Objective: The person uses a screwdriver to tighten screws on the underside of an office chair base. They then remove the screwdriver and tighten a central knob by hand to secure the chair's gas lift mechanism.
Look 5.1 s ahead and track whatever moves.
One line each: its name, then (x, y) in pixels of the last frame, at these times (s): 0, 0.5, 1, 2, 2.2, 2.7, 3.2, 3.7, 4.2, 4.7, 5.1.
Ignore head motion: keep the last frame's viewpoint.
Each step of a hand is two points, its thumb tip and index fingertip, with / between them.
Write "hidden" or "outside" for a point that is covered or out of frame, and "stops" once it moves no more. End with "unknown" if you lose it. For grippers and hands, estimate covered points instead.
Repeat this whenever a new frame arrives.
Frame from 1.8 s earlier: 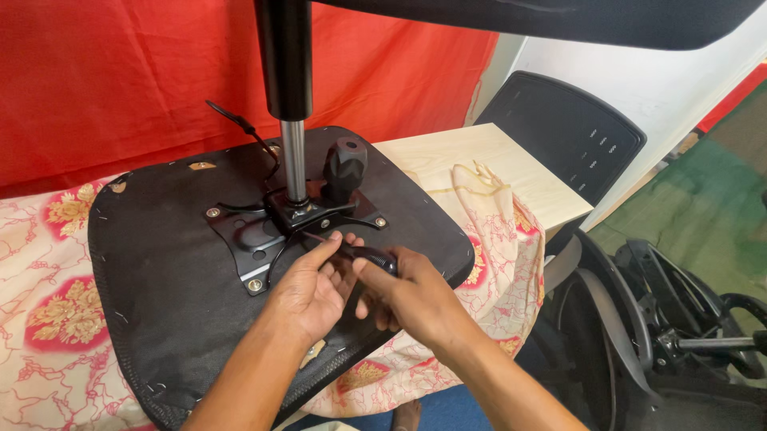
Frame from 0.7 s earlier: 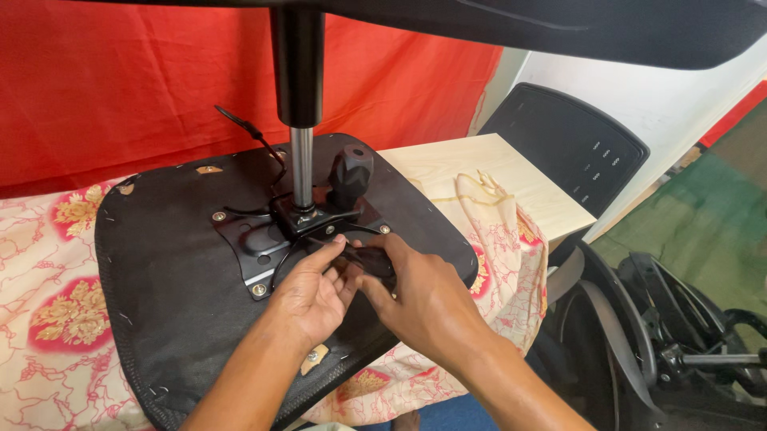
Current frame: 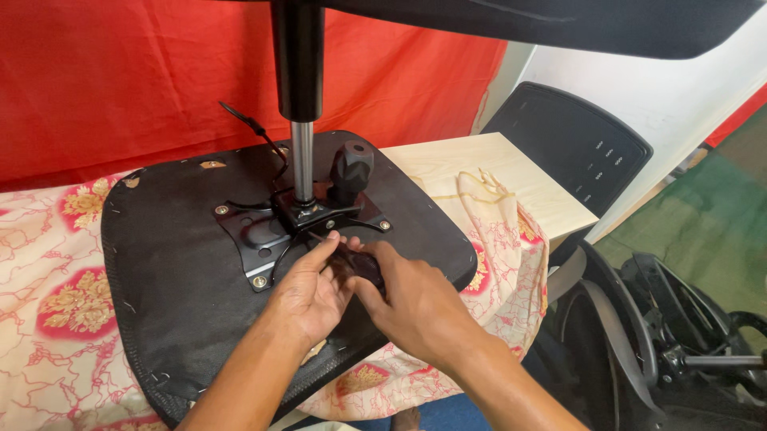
black-handled screwdriver: (355, 259) (346, 271) (363, 258) (355, 266) (353, 264) (355, 261) (361, 263) (361, 264) (365, 263) (360, 262) (361, 271)
left hand: (334, 235)/(338, 238) (340, 246)/(349, 249) (348, 249)/(346, 250) (336, 246)/(343, 241) (339, 242)/(346, 243) (341, 248)/(342, 251) (349, 246)/(352, 243) (341, 246)/(348, 245) (346, 257)/(347, 248) (342, 251)/(345, 255) (347, 256)/(344, 261)
right hand: (347, 274)/(364, 250) (341, 300)/(368, 268) (356, 276)/(384, 256) (374, 247)/(348, 288) (340, 282)/(369, 259) (385, 252)/(359, 295) (387, 245)/(350, 288) (381, 246)/(353, 282) (390, 244)/(365, 279) (376, 267)/(370, 300) (373, 300)/(393, 289)

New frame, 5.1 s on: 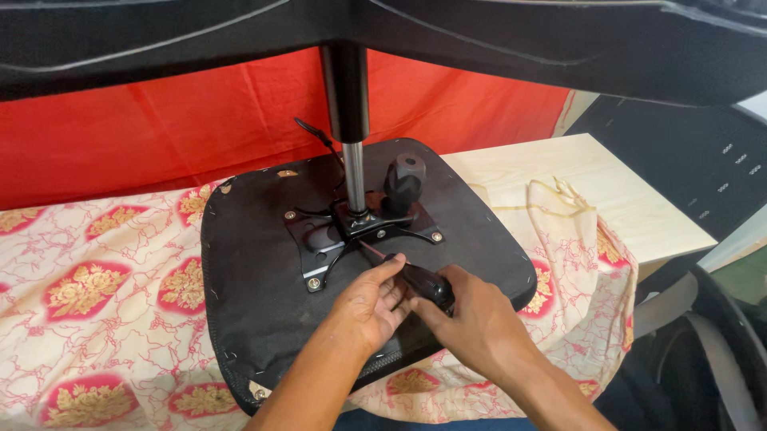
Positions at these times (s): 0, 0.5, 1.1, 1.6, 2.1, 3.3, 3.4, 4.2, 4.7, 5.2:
black-handled screwdriver: (411, 273) (421, 266) (415, 268) (411, 275) (408, 291) (415, 271) (418, 274) stops
left hand: (399, 257)/(398, 263) (407, 256)/(405, 261) (407, 258)/(410, 265) (405, 265)/(410, 269) (405, 274)/(417, 270) (408, 263)/(411, 264) (408, 260)/(409, 265) stops
right hand: (418, 302)/(442, 293) (432, 280)/(449, 294) (431, 277)/(435, 309) (435, 275)/(429, 309) (434, 285)/(409, 314) (430, 283)/(437, 310) (430, 303)/(443, 291) (450, 272)/(429, 309) (454, 270)/(421, 301) (451, 277)/(419, 308)

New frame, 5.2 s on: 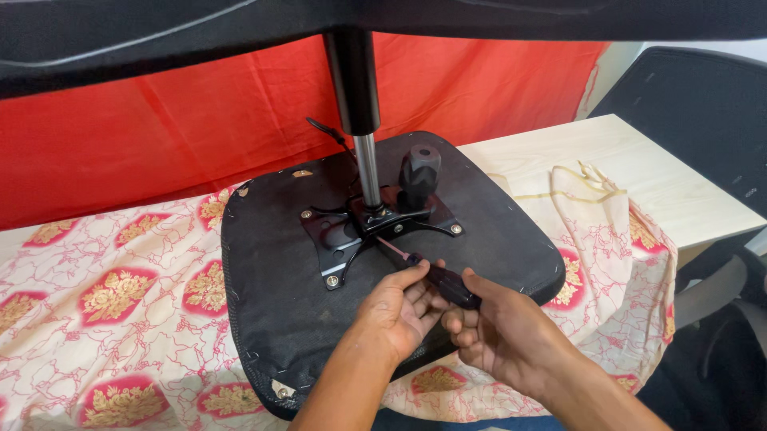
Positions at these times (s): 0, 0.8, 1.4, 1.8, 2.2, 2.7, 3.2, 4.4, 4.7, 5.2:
black-handled screwdriver: (431, 273) (425, 282) (426, 270) (429, 264) (430, 268) (428, 260) (425, 266) stops
left hand: (424, 262)/(429, 265) (417, 262)/(425, 257) (413, 254)/(415, 256) (418, 258)/(424, 259) (420, 256)/(427, 255) (415, 252)/(418, 256) (411, 250)/(414, 259) stops
right hand: (466, 271)/(436, 304) (431, 316)/(456, 328) (433, 293)/(449, 281) (454, 268)/(447, 297) (451, 264)/(438, 297) (451, 275)/(446, 272) (445, 302)/(431, 259) (426, 287)/(429, 250) (434, 259)/(422, 259) (436, 289)/(424, 250)

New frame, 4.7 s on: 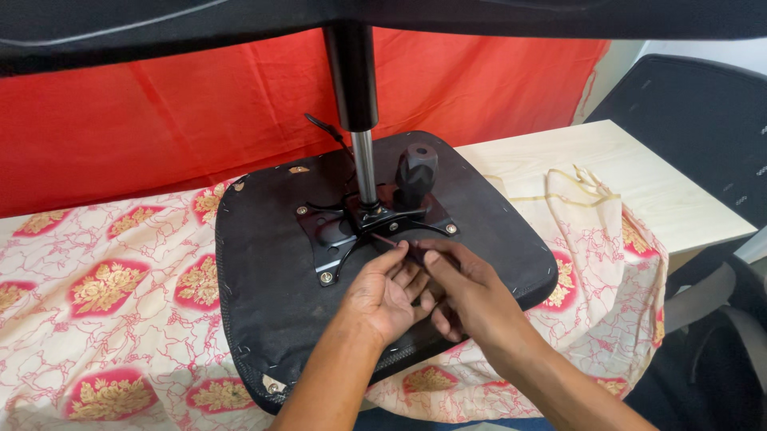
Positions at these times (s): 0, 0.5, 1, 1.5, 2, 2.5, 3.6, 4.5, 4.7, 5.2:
right hand: (432, 253)/(419, 253) (433, 283)/(421, 244) (423, 298)/(436, 244) (430, 290)/(447, 268) (460, 255)/(432, 284) (450, 245)/(435, 282) (433, 257)/(432, 312) (422, 286)/(446, 242) (432, 263)/(443, 284) (428, 288)/(429, 238)

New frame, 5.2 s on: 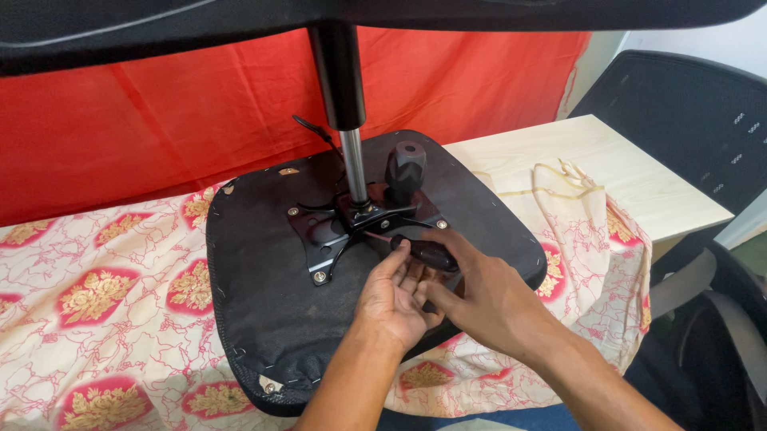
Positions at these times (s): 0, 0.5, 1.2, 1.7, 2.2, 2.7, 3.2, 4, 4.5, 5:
black-handled screwdriver: (415, 248) (413, 249) (424, 257) (419, 278) (421, 277) (412, 283) (404, 282) (412, 276) (422, 270) (421, 266)
left hand: (403, 245)/(412, 252) (407, 250)/(418, 258) (421, 247)/(421, 254) (421, 275)/(419, 274) (423, 277)/(425, 275) (411, 276)/(425, 274) (414, 271)/(419, 271) (413, 270)/(424, 267) (427, 261)/(430, 264) (385, 226)/(392, 226)
right hand: (424, 283)/(423, 234) (431, 251)/(432, 285) (434, 283)/(452, 260) (429, 299)/(442, 300) (450, 282)/(439, 313) (437, 289)/(413, 312) (417, 309)/(414, 325) (450, 288)/(427, 316) (436, 296)/(440, 316) (449, 288)/(457, 311)

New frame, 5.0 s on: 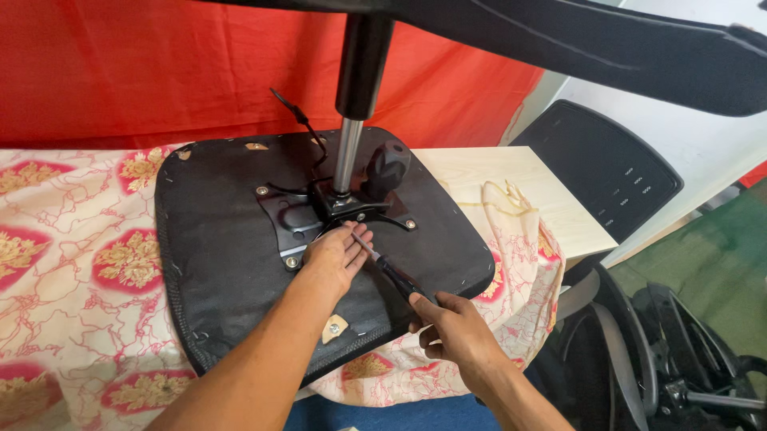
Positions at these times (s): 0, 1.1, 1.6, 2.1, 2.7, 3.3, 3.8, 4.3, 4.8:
black-handled screwdriver: (389, 269) (464, 263) (441, 280) (397, 277) (379, 264) (382, 270) stops
left hand: (349, 224)/(355, 226) (348, 225)/(349, 232) (339, 225)/(354, 233) (348, 246)/(350, 232) (353, 241)/(362, 235) (368, 258)/(374, 243) (369, 266)/(377, 253) (370, 259)/(374, 259) (372, 259)/(372, 263)
right hand: (414, 294)/(418, 316) (509, 291)/(492, 317) (478, 288)/(456, 320) (421, 296)/(411, 318) (396, 287)/(399, 301) (415, 281)/(385, 302) (416, 268)/(386, 290) (400, 288)/(398, 287) (390, 306)/(406, 286)

